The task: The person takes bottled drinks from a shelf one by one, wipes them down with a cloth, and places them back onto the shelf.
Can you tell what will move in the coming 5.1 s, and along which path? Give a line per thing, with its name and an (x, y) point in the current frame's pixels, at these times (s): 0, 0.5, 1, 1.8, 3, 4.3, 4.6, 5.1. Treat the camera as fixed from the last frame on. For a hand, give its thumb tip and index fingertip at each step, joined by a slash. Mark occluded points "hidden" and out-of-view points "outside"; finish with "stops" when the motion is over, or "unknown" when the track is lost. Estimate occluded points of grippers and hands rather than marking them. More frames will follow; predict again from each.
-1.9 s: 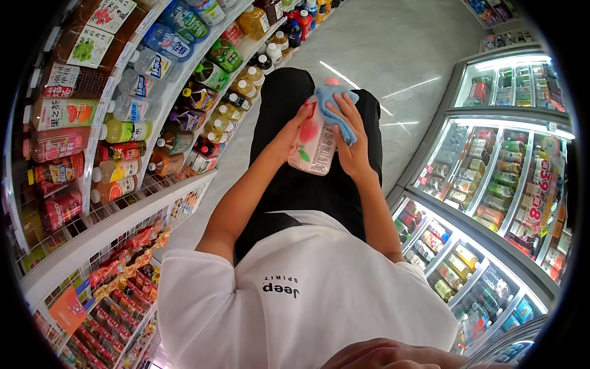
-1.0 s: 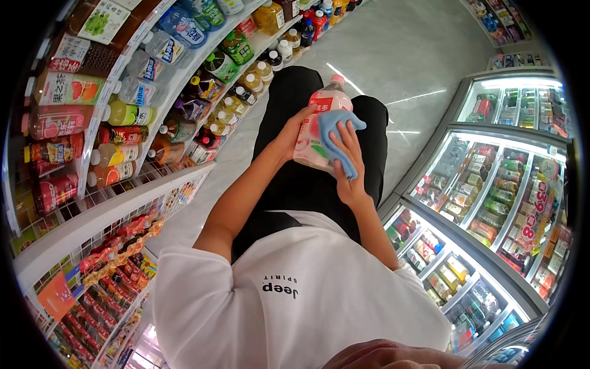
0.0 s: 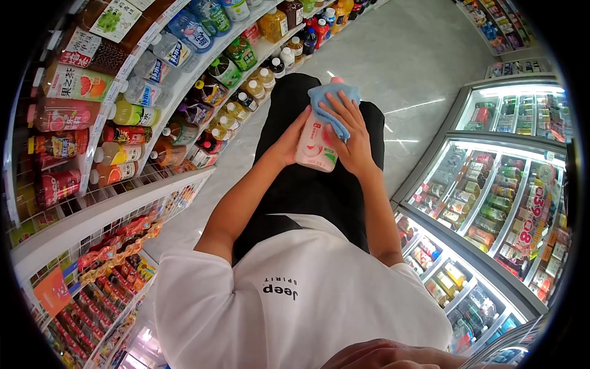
blue cleaning cloth: (334, 106) (329, 147) (327, 122) (361, 136) (331, 149) (363, 125) (341, 110) (339, 148)
right hand: (330, 127)/(322, 105) (324, 174)/(315, 153) (319, 147)/(312, 125) (376, 136)/(361, 127) (324, 180)/(318, 161) (359, 139)/(359, 118) (331, 135)/(330, 112) (325, 176)/(323, 154)

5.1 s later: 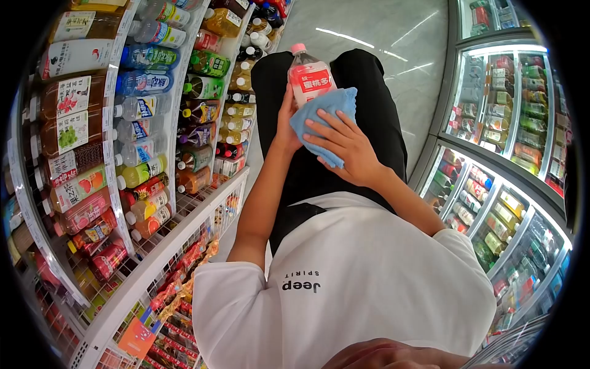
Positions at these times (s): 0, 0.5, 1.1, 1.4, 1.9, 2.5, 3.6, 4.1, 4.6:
pink peach drink bottle: (313, 98) (311, 107) (306, 106) (312, 108) (309, 113) (309, 104) (333, 67) (255, 18) (230, 28)
blue cleaning cloth: (324, 122) (316, 88) (316, 112) (325, 121) (315, 90) (321, 137) (361, 56) (348, 50) (341, 52)
left hand: (285, 86)/(315, 82) (282, 89)/(311, 85) (282, 90)/(309, 86) (290, 91)/(315, 90) (281, 88)/(315, 82) (289, 93)/(318, 92) (337, 88)/(317, 61) (252, 33)/(230, 28) (235, 36)/(218, 36)
right hand: (322, 156)/(308, 136) (316, 115)/(304, 92) (316, 142)/(302, 121) (328, 148)/(315, 128) (316, 114)/(302, 94) (326, 168)/(313, 150) (376, 67)/(356, 61) (370, 41)/(353, 41) (362, 42)/(347, 43)

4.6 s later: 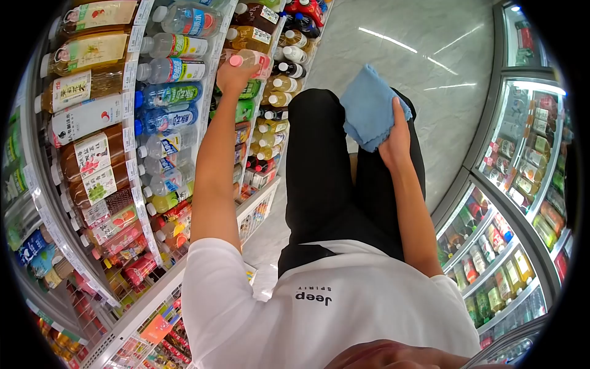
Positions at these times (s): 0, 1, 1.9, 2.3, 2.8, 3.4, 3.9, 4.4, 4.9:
blue cleaning cloth: (372, 107) (368, 106) (379, 130) (378, 126) (380, 127) (378, 164) (383, 206) (364, 230) (397, 221)
yellow oolong tea bottle: (250, 38) (250, 38) (250, 38) (258, 41) (258, 43) (368, 185) (377, 243) (352, 214) (343, 200)
left hand: (260, 67)/(242, 63) (251, 64)/(230, 61) (246, 33)/(232, 26) (251, 39)/(240, 31) (254, 46)/(241, 35) (343, 210)/(334, 183) (374, 279)/(361, 241) (358, 250)/(357, 195) (328, 230)/(346, 180)
right hand: (397, 99)/(381, 93) (391, 95)/(375, 94) (410, 124)/(393, 118) (410, 118)/(389, 112) (414, 121)/(391, 110) (403, 143)/(373, 130) (400, 184)/(374, 172) (384, 203)/(361, 194) (408, 230)/(393, 201)

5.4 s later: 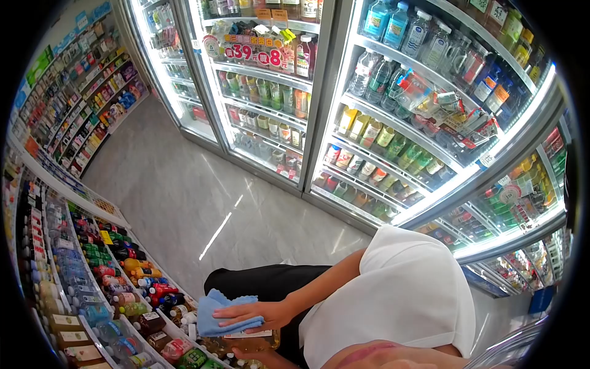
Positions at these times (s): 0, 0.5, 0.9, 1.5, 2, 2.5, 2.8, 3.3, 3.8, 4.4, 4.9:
blue cleaning cloth: (226, 312) (218, 310) (240, 322) (233, 327) (208, 328) (230, 341) (203, 333) (235, 340) (206, 327) (217, 328) (240, 337)
yellow oolong tea bottle: (242, 338) (242, 333) (225, 328) (226, 322) (239, 324) (228, 327) (240, 323) (229, 324) (238, 325) (236, 323) (229, 323)
right hand: (248, 333)/(223, 326) (248, 333)/(220, 330) (267, 341)/(243, 340) (263, 340)/(235, 346) (232, 337)/(208, 339) (259, 348)/(235, 357) (225, 343)/(205, 345) (262, 351)/(242, 358) (225, 337)/(210, 335) (228, 331)/(209, 317) (262, 340)/(250, 346)

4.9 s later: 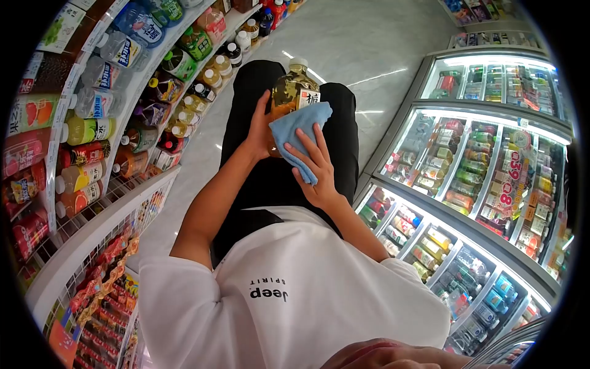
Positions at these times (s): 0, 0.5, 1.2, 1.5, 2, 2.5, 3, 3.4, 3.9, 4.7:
blue cleaning cloth: (300, 135) (308, 93) (348, 119) (337, 118) (339, 112) (347, 117) (339, 128) (336, 127) hidden hidden
yellow oolong tea bottle: (293, 109) (289, 120) (284, 117) (293, 121) (287, 123) (284, 118) (291, 126) (291, 116) (349, 114) (314, 135)
left hand: (267, 92)/(303, 101) (271, 95)/(296, 98) (258, 92)/(303, 99) (270, 94)/(300, 95) (265, 94)/(307, 103) (249, 91)/(310, 101) (260, 99)/(313, 108) (250, 87)/(324, 90) (223, 76)/(306, 51) (206, 121)/(275, 92)
right hand: (295, 166)/(287, 148) (298, 120)/(295, 96) (380, 130)/(360, 112) (356, 130)/(343, 111) (366, 129)/(340, 105) (380, 133)/(357, 111) (368, 132)/(348, 118) (365, 132)/(345, 118) stops

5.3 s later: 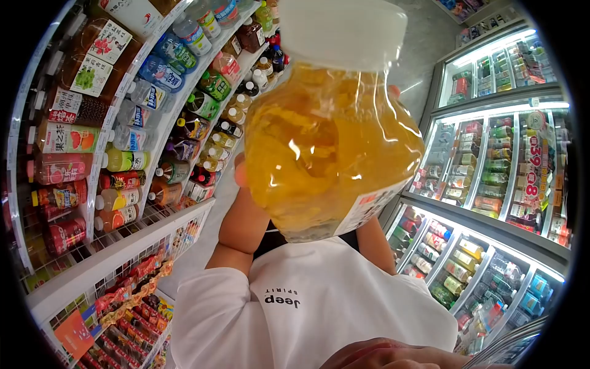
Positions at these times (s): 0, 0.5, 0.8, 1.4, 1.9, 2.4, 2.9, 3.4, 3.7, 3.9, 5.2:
blue cleaning cloth: hidden hidden hidden hidden (378, 175) (421, 141) (357, 181) (390, 148) (345, 179) (362, 171) (344, 164)
yellow oolong tea bottle: (332, 148) (328, 110) (332, 114) (355, 126) (360, 126) (376, 138) (344, 136) (346, 150) (323, 127) (335, 133) (332, 147)
left hand: (232, 124)/(287, 100) (259, 78)/(317, 57) (277, 79)/(324, 71) (354, 121)/(352, 82) (361, 124)/(360, 97) (355, 121)/(363, 103) (315, 134)/(345, 122) (347, 176)/(334, 106) (329, 149)/(303, 94) (335, 153)/(310, 96) (310, 138)/(333, 120)
right hand: (366, 145)/(343, 138) (368, 145)/(347, 135) (365, 146)/(345, 133) (393, 150)/(373, 131) (359, 222)/(368, 167) (427, 171)/(404, 125) (353, 229)/(334, 207) (393, 195)/(378, 147) (328, 219)/(319, 193) (356, 208)/(349, 170) (326, 208)/(318, 174)

